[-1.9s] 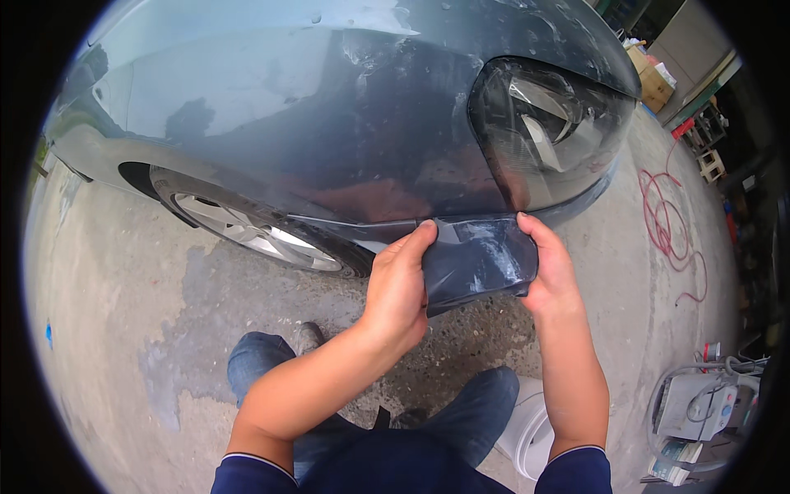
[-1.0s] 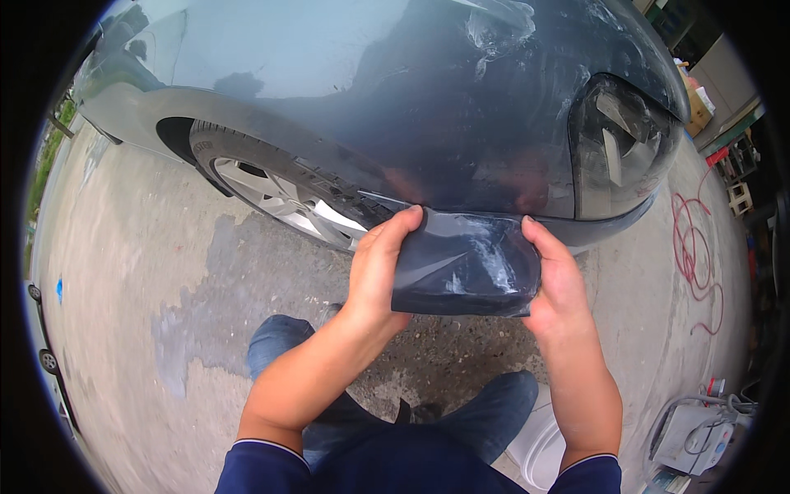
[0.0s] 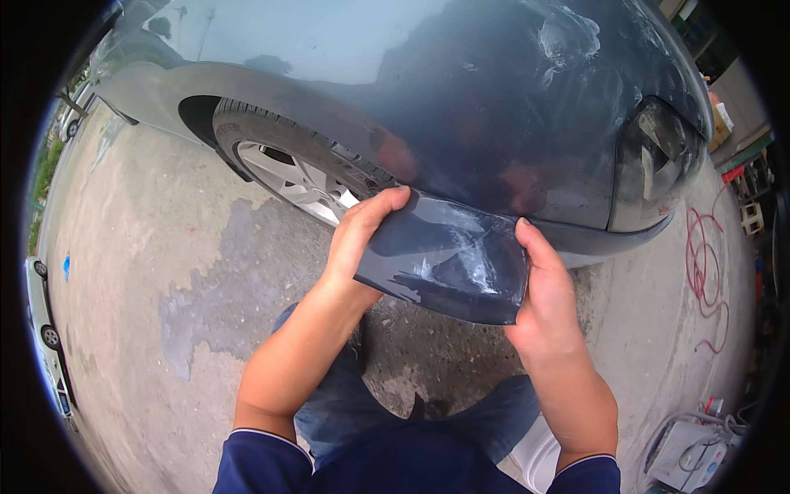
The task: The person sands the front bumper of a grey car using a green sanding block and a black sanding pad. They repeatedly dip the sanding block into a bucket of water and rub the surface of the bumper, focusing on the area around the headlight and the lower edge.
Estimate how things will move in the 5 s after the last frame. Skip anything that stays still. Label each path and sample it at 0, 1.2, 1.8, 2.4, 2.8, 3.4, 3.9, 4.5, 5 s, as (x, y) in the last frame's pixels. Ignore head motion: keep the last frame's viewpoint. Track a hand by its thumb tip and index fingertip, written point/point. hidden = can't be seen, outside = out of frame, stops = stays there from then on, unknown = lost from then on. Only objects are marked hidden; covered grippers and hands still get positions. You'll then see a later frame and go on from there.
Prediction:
black sanding pad with yellow backing: (446, 257) (581, 269) (585, 271) (546, 271) (610, 269) (618, 266) (643, 253) (574, 268) (589, 269)
left hand: (393, 188)/(415, 194) (543, 226)/(554, 237) (552, 228)/(561, 240) (512, 219)/(512, 223) (587, 229)/(595, 243) (600, 230)/(606, 241) (626, 228)/(632, 245) (552, 223)/(556, 231) (565, 226)/(574, 236)
right hand: (520, 220)/(496, 216) (617, 230)/(591, 226) (618, 237)/(595, 231) (591, 230)/(571, 228) (635, 225)/(621, 229) (639, 224)/(627, 228) (653, 217)/(641, 223) (614, 227)/(593, 232) (624, 227)/(605, 228)

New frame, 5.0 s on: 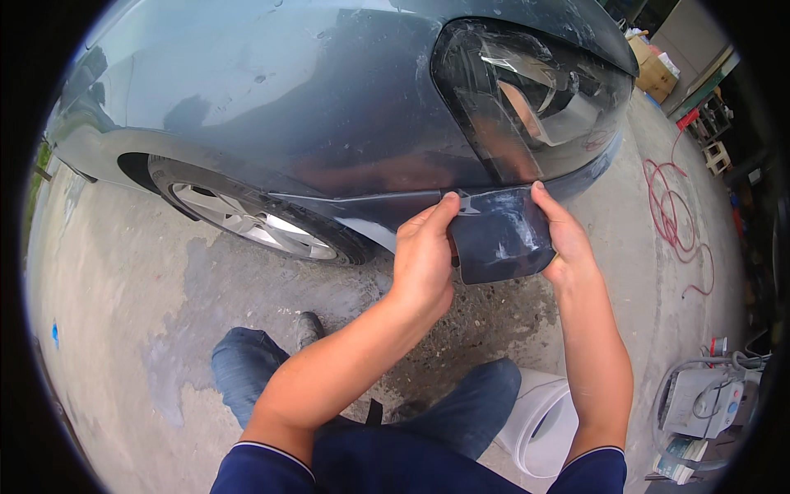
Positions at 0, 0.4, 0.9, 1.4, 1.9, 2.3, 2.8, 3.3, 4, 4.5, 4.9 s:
black sanding pad with yellow backing: (500, 235) (315, 253) (324, 302) (533, 335) (564, 406) (579, 397) (603, 383) (604, 259) (468, 234) (409, 229) (390, 229)
left hand: (450, 195)/(468, 204) (265, 206)/(289, 203) (278, 280)/(294, 285) (508, 339)/(509, 336) (455, 345)/(455, 329) (382, 349)/(380, 338) (506, 275)/(534, 241) (359, 255)/(398, 212) (400, 379)/(415, 352) (396, 390)/(413, 367) (394, 396)/(414, 373)
right hand: (535, 182)/(515, 189) (380, 192)/(347, 207) (380, 303)/(339, 294) (533, 354)/(537, 334) (563, 413)/(565, 402) (529, 403)/(523, 399) (614, 390)/(614, 387) (618, 274)/(617, 260) (461, 258)/(464, 217) (410, 241)/(389, 213) (403, 245)/(369, 215)

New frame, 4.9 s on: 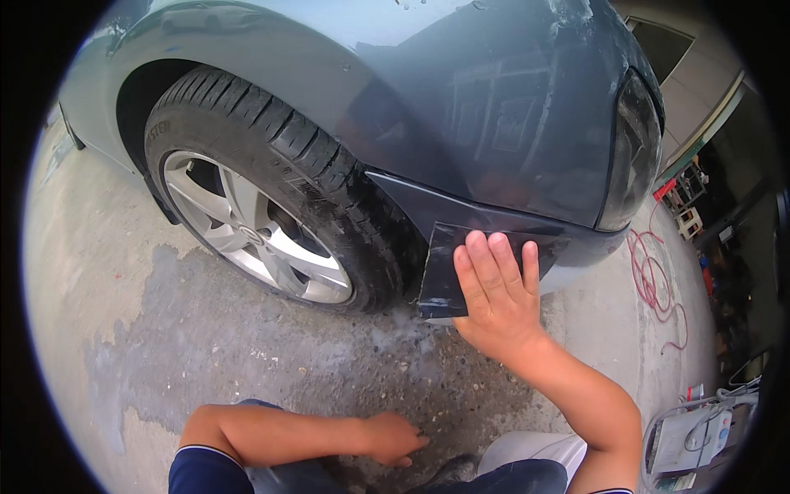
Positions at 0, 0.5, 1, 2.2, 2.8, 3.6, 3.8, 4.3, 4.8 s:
black sanding pad with yellow backing: (469, 268) (457, 273) (398, 223) (429, 240) (412, 230) (463, 255) (515, 282) (513, 270) (475, 260)
left hand: (404, 465)/(425, 440) (401, 467)/(422, 443) (399, 472)/(416, 449) (398, 465)/(413, 443) (397, 457)/(408, 439) (389, 439)/(398, 418) (394, 437)/(401, 415) (395, 430)/(402, 409) (395, 428)/(404, 409)
right hand: (472, 290)/(456, 247) (453, 294)/(437, 253) (389, 248)/(371, 204) (419, 265)/(400, 216) (405, 257)/(381, 208) (436, 291)/(443, 234) (483, 304)/(500, 258) (473, 303)/(506, 247) (437, 300)/(459, 235)

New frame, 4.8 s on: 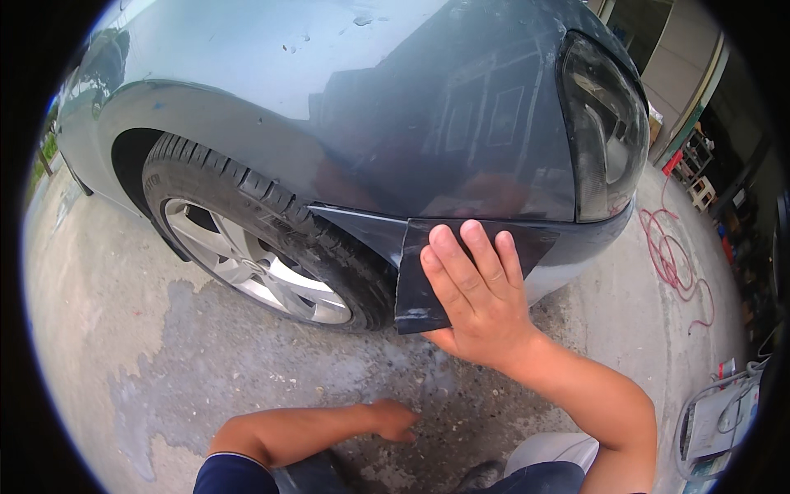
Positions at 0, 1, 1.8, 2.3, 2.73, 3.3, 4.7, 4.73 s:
black sanding pad with yellow backing: (448, 269) (510, 288) (509, 296) (504, 298) (503, 295) (502, 298) (520, 282) (518, 279)
left hand: (410, 439)/(419, 420) (375, 285)/(388, 237) (383, 297)/(385, 241) (391, 291)/(385, 239) (399, 288)/(388, 236) (399, 296)/(388, 241) (472, 426)/(467, 409) (469, 429)/(464, 413)
right hand: (418, 313)/(423, 248) (484, 308)/(484, 280) (482, 309)/(488, 286) (478, 314)/(486, 285) (481, 301)/(488, 280) (483, 305)/(483, 286) (484, 313)/(509, 265) (482, 313)/(506, 263)

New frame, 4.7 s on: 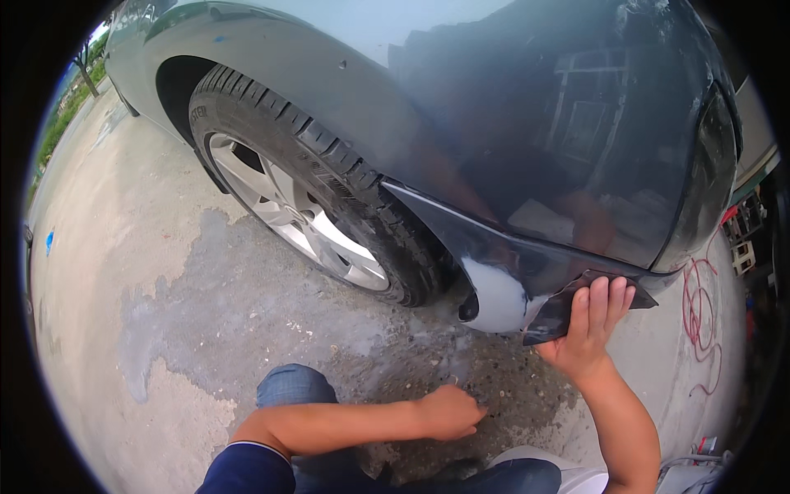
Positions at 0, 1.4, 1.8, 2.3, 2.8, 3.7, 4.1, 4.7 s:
black sanding pad with yellow backing: (575, 305) (574, 292) (629, 304) (620, 309) (595, 288) (541, 276) (511, 270) (583, 292)
left hand: (471, 430)/(471, 413) (413, 408)/(424, 387) (411, 405)/(423, 385) (413, 413)/(424, 391) (412, 419)/(426, 398) (421, 425)/(437, 407) (424, 426)/(435, 408) (413, 418)/(427, 397)
right hand: (527, 327)/(570, 286) (520, 318)/(576, 262) (581, 312)/(647, 281) (589, 317)/(637, 290) (556, 306)/(608, 266) (497, 302)/(527, 245) (483, 293)/(497, 243) (526, 308)/(586, 259)

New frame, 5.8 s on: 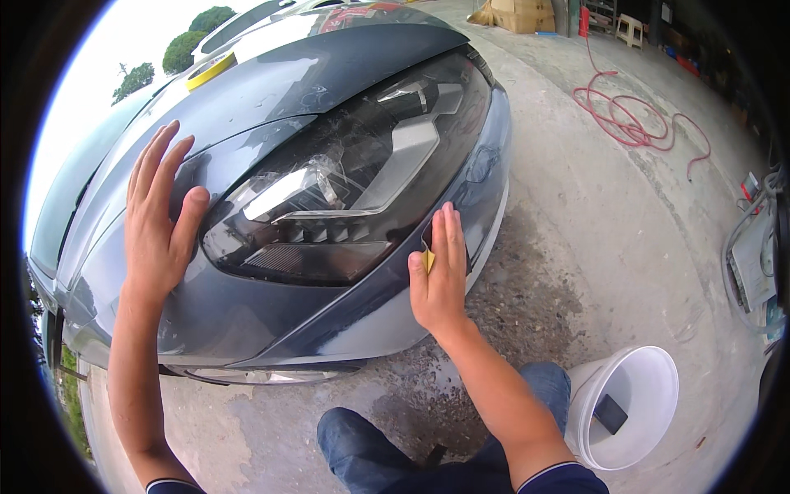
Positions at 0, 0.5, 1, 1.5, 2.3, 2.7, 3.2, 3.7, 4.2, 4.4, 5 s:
black sanding pad with yellow backing: (430, 247) (466, 206) (437, 237) (453, 228) (456, 231) (459, 230) (461, 235) (471, 228) (482, 210) (480, 210) (483, 218)
right hand: (408, 259)/(437, 214) (453, 210)/(465, 176) (426, 236)/(446, 197) (439, 239)/(456, 193) (442, 233)/(468, 192) (446, 230)/(471, 195) (459, 231)/(474, 200) (463, 225)/(480, 208) (497, 188)/(484, 190) (488, 196)/(481, 193) (487, 217)/(484, 212)

